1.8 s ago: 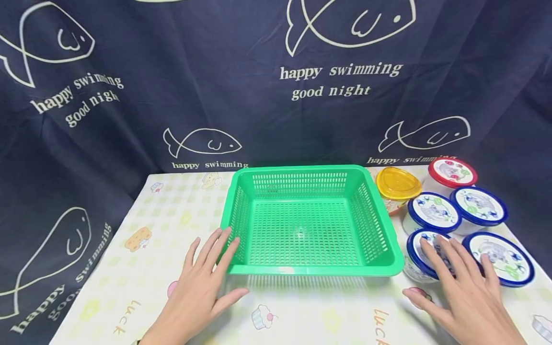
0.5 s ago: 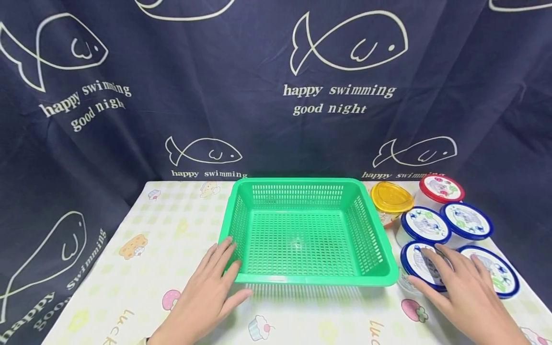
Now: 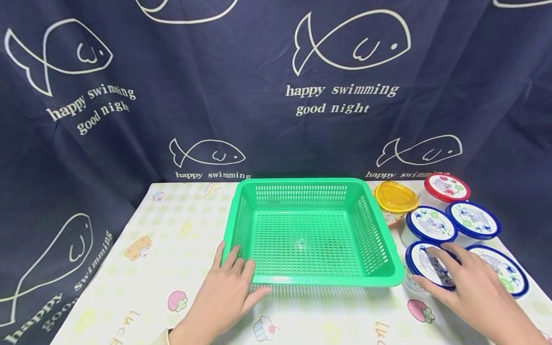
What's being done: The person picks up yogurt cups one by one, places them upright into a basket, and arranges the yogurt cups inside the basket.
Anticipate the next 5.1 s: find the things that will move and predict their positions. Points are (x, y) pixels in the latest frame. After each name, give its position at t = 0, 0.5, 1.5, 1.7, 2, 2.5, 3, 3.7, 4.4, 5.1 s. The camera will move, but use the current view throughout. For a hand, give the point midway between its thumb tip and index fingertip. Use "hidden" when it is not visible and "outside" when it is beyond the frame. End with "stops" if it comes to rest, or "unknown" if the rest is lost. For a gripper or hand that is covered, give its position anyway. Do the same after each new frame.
yogurt cup with blue-rimmed lid: (428, 268) (427, 268) (426, 267) (428, 263) (429, 258) (433, 250) (434, 242) (416, 228) (394, 222) (368, 205)
right hand: (427, 269) (426, 266) (426, 266) (428, 261) (429, 255) (435, 247) (438, 239) (417, 227) (393, 222) (368, 205)

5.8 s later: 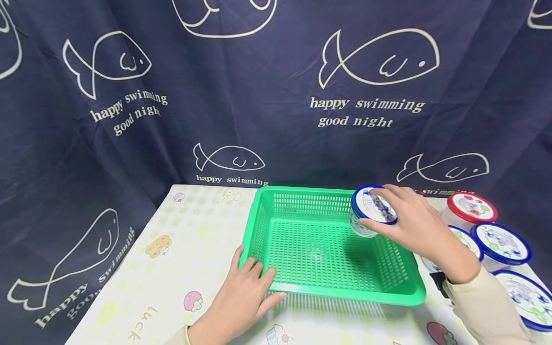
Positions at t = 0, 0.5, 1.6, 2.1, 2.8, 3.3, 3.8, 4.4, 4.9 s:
yogurt cup with blue-rimmed lid: (373, 211) (371, 211) (363, 220) (361, 222) stops
right hand: (373, 209) (370, 210) (360, 219) (358, 220) (361, 222) (367, 224) (380, 228) (399, 233) (424, 237)

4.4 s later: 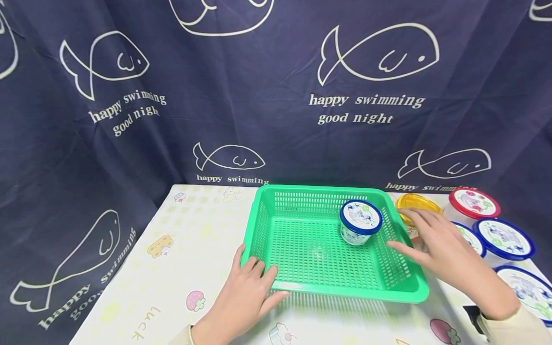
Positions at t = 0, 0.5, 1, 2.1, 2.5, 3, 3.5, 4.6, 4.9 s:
yogurt cup with blue-rimmed lid: (522, 296) (522, 296) (522, 296) (522, 296) (512, 295) (509, 294) (510, 293) (518, 296) (516, 293)
right hand: (401, 230) (426, 234) (453, 247) (490, 266) (495, 269) (494, 274) (498, 273) (504, 276) (503, 273)

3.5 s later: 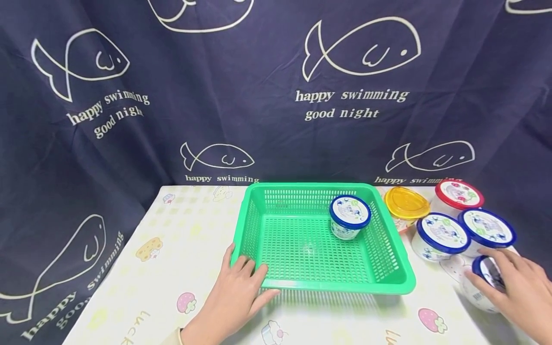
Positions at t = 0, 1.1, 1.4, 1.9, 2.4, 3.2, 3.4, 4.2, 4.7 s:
yogurt cup with blue-rimmed lid: (492, 282) (496, 284) (494, 282) (497, 279) (495, 272) (482, 259) (478, 257) (456, 240) (442, 234)
right hand: (482, 262) (487, 264) (487, 262) (488, 260) (485, 253) (468, 246) (465, 245) (442, 235) (430, 233)

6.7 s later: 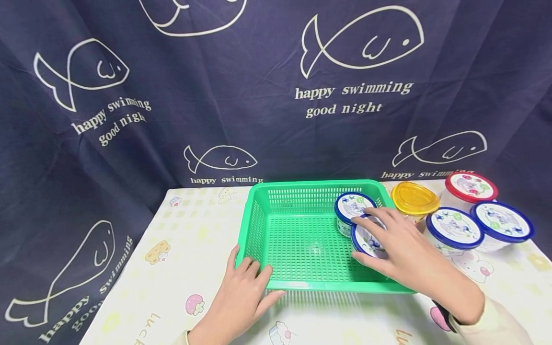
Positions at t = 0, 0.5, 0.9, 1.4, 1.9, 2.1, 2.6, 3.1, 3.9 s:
yogurt cup with blue-rimmed lid: (374, 241) (369, 248) (368, 251) stops
right hand: (359, 238) (353, 244) (351, 246) (349, 249) (355, 245) (361, 240) (384, 228) (426, 208) (476, 194)

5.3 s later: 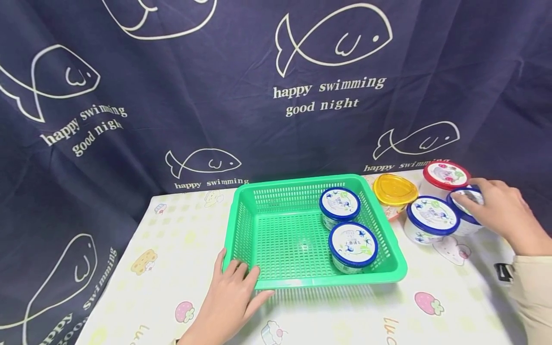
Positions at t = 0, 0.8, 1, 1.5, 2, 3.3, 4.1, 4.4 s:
yogurt cup with blue-rimmed lid: (471, 211) (471, 211) (472, 211) (476, 206) (480, 195) (416, 204) (379, 199) (368, 198)
right hand: (471, 191) (469, 194) (469, 194) (475, 190) (482, 179) (413, 195) (378, 192) (364, 191)

